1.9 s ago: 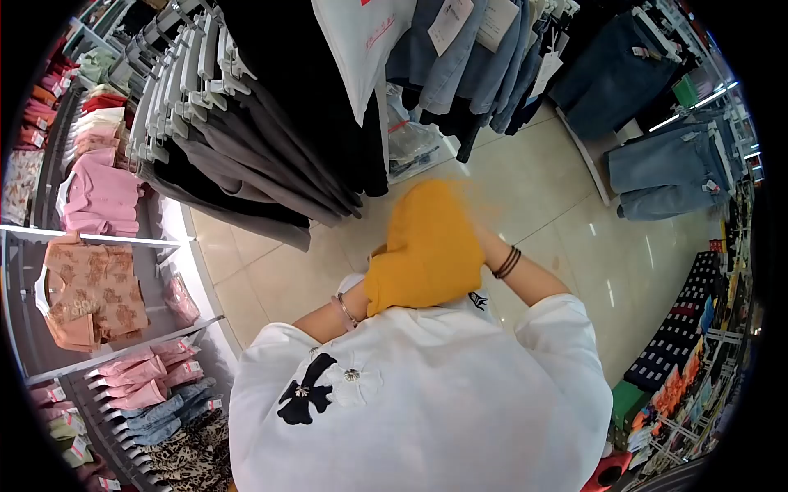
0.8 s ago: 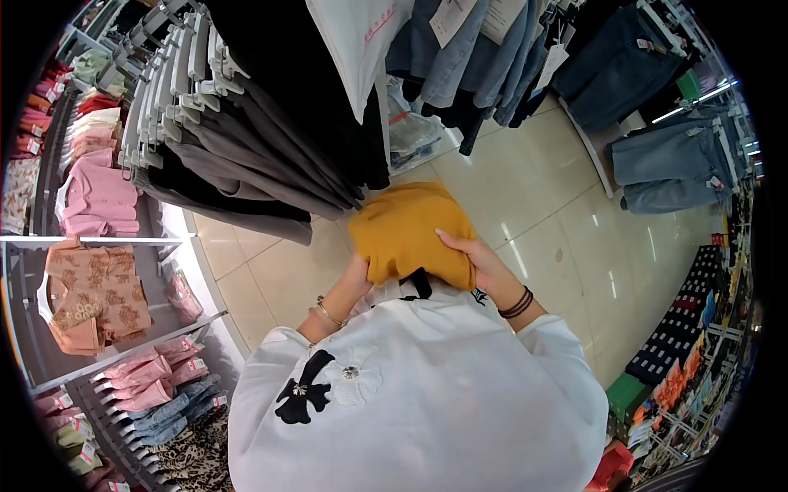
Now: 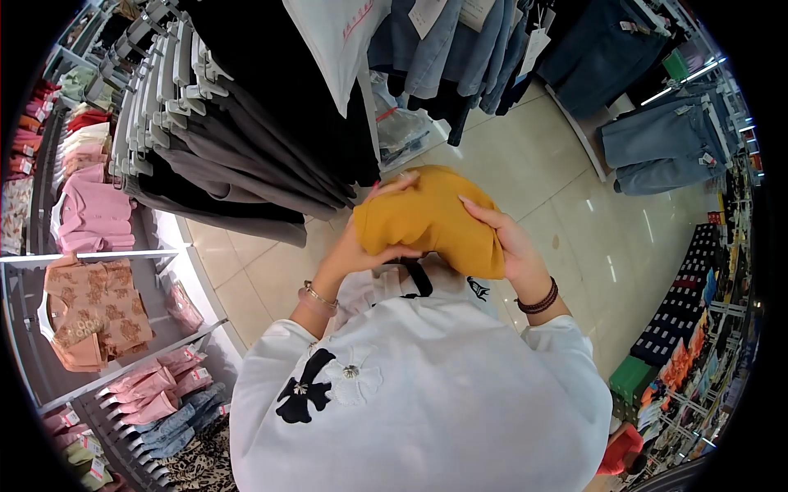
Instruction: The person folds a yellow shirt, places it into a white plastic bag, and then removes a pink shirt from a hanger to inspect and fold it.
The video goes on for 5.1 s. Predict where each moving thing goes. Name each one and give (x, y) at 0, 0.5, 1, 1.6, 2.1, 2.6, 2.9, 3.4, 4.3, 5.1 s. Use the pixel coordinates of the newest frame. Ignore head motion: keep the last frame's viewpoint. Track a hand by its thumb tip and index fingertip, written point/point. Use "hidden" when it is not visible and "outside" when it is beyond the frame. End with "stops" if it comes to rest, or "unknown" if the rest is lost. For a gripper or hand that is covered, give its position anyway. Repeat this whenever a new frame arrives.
yellow shirt: (431, 219) (411, 205) (413, 201) (431, 262) (472, 178) (390, 208) (381, 205) (384, 221) (434, 229) (469, 250)
white plastic bag with red logo: (337, 34) (337, 34) (337, 34) (337, 34) (337, 34) (337, 34) (337, 34) (337, 34) (337, 34) outside
left hand: (412, 248)/(410, 208) (377, 201)/(380, 181) (378, 214)/(374, 179) (403, 249)/(387, 224) (404, 205)/(420, 209) unknown
right hand: (472, 201)/(446, 198) (509, 200)/(505, 159) (440, 211)/(435, 199) (460, 249)/(446, 254) (477, 177)/(467, 170) (419, 232)/(405, 225) (440, 200)/(430, 188) (446, 252)/(443, 224) (462, 225)/(441, 202) (481, 256)/(472, 230)

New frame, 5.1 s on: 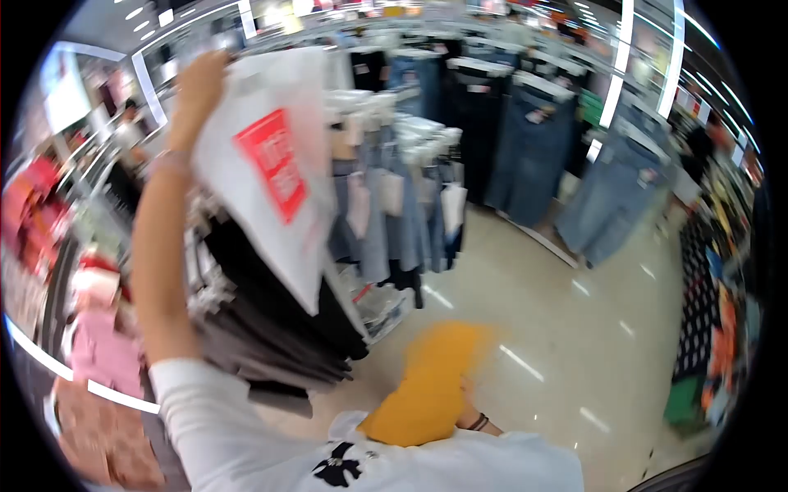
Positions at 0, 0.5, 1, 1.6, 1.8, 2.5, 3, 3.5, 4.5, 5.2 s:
yellow shirt: (428, 387) (447, 377) (441, 394) (411, 394) (408, 392) (405, 393) (425, 379) (410, 399) (402, 372) (400, 376)
white plastic bag with red logo: (271, 166) (331, 174) (377, 343) (370, 331) (347, 335) (426, 360) (361, 323) (380, 339) (346, 335) (402, 344)
left hand: (220, 70)/(223, 61) (354, 204)/(352, 202) (405, 381)/(412, 379) (383, 394)/(386, 373) (368, 386)/(373, 364) (365, 385)/(356, 379) (312, 377)/(308, 369) (380, 376)/(378, 371) (374, 339)/(372, 321) (416, 386)/(419, 369)
right hand: (438, 389)/(428, 372) (469, 380)/(450, 367) (451, 389)/(433, 376) (427, 394)/(408, 379) (420, 395)/(403, 379) (416, 396)/(400, 373) (442, 375)/(422, 360) (428, 412)/(410, 384) (417, 379)/(407, 354) (397, 366)/(398, 348)

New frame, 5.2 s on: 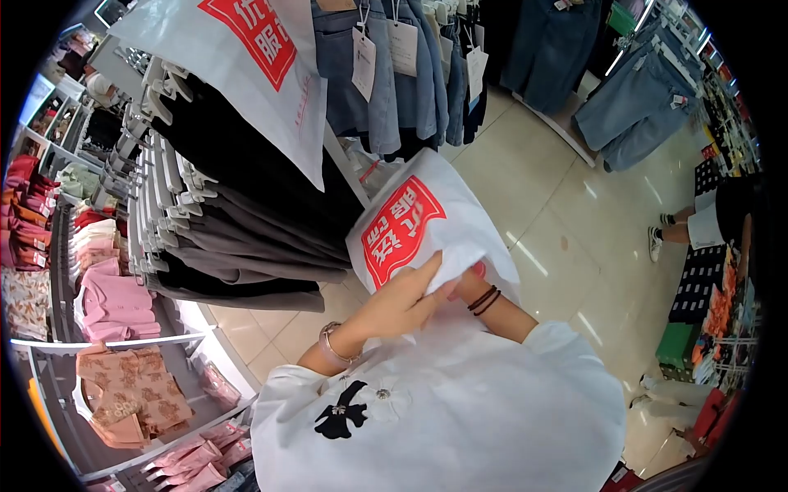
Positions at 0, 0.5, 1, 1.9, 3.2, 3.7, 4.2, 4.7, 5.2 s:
yellow shirt: (427, 272) (425, 276) (415, 260) (460, 247) (373, 273) (388, 311) (388, 295) (409, 251) hidden
white plastic bag with red logo: (421, 228) (437, 262) (443, 256) (463, 259) (391, 263) (391, 292) (396, 284) (382, 271) (380, 248)
left hand: (450, 286)/(451, 263) (437, 270)/(434, 263) (398, 250)/(404, 228) (396, 277)/(407, 266) (326, 294)/(337, 287) (331, 389)/(314, 380) (315, 441)/(298, 410) (278, 368)/(252, 351) (223, 304)/(199, 299)
right hand: (419, 256)/(419, 232) (458, 269)/(458, 231) (482, 230)/(475, 224) (529, 212)/(522, 203) (436, 277)/(427, 259) (457, 241)/(454, 234) (499, 223)/(492, 218) (526, 197)/(529, 192) (532, 145)/(542, 131)

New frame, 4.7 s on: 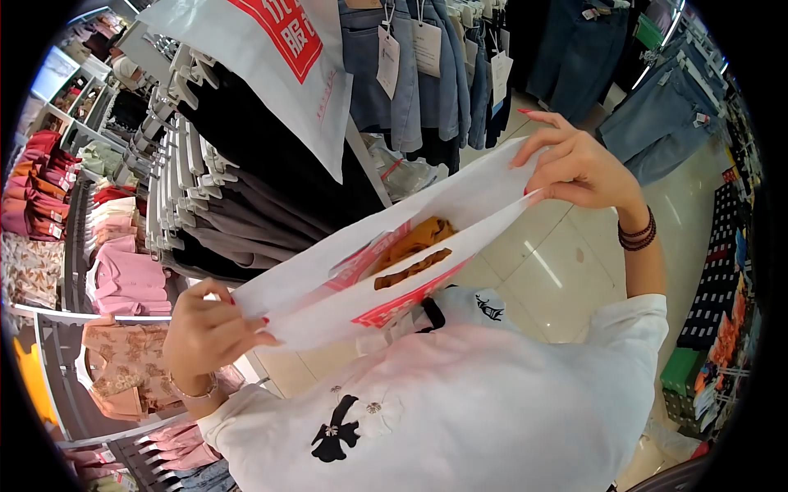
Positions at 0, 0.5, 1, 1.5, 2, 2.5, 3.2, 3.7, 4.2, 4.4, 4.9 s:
white plastic bag with red logo: (388, 261) (395, 235) (383, 209) (325, 91) (292, 44) (299, 54) (294, 136) (269, 117) (433, 130) (406, 132) (317, 57)
white plastic bag with red logo: (277, 47) (277, 47) (277, 47) (277, 47) (277, 47) (277, 47) (277, 47) outside (264, 2) outside (263, 313)
left hand: (279, 347)/(256, 329) (233, 282)/(210, 275) (204, 235)/(183, 231) (116, 64)/(96, 97) (132, 6)/(114, 24) (162, 15)/(137, 34) (156, 31)/(153, 25) outside outside outside (216, 340)/(214, 348)
right hand: (537, 201)/(540, 196) (546, 149)/(556, 136) (548, 106)/(550, 80) outside outside outside (289, 1)/outside (265, 7)/(258, 14) (419, 57)/(411, 54) (472, 31)/(458, 23) outside

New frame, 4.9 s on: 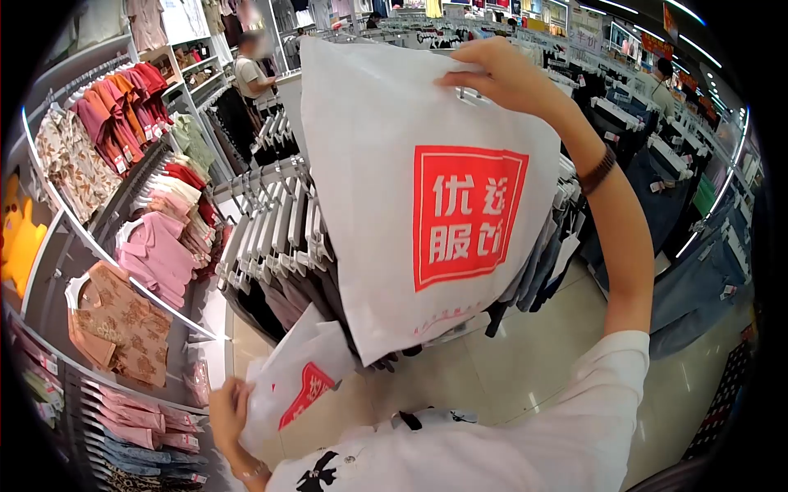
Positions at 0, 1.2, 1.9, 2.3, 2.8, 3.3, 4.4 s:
white plastic bag with red logo: (437, 203) (383, 225) (383, 225) (383, 225) (383, 225) hidden hidden
white plastic bag with red logo: (298, 384) (346, 374) (431, 180) (453, 155) (414, 137) hidden hidden
left hand: (251, 386)/(244, 391) (316, 444)/(325, 436) (386, 60)/(387, 54) (389, 56)/(382, 52) (347, 118)/(332, 81) (118, 352)/(130, 315) (154, 308)/(151, 301)
right hand: (447, 79)/(460, 68) (393, 429)/(323, 394) (427, 60)/(433, 53) (438, 61)/(435, 59) (510, 114)/(516, 91) (313, 325)/(318, 313) (143, 244)/(143, 245)

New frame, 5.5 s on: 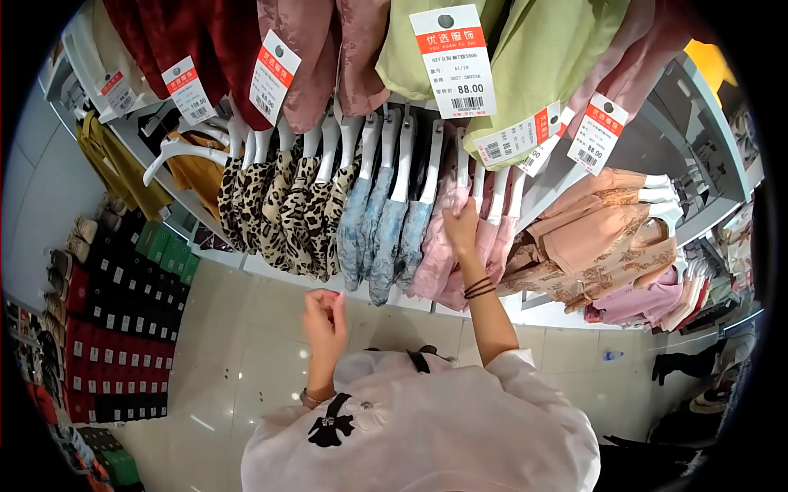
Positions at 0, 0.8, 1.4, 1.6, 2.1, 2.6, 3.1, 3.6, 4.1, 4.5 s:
pink patterned shirt: (438, 252) (454, 373) (419, 346) (433, 338) (445, 336) (427, 334) (411, 305) (432, 284) stops
white clothes hanger: (462, 166) (475, 344) (468, 322) (486, 316) (509, 299) (488, 294) (529, 253) (598, 209) (643, 200) (647, 202)
left hand: (344, 298)/(334, 297) (430, 312)/(437, 277) (412, 311)/(415, 298) (376, 308)/(374, 284) (392, 305)/(375, 276) (363, 317)/(358, 290) (288, 262)/(291, 267) (311, 262)/(308, 241) (290, 213)/(294, 209) (287, 214)/(271, 208)
right hand: (446, 208)/(461, 198) (498, 402)/(501, 378) (478, 333)/(504, 319) (508, 327)/(525, 316) (523, 317)/(547, 300) (505, 310)/(530, 287) (538, 282)/(563, 257) (600, 253)/(625, 230) (636, 245)/(662, 228) (639, 248)/(660, 223)

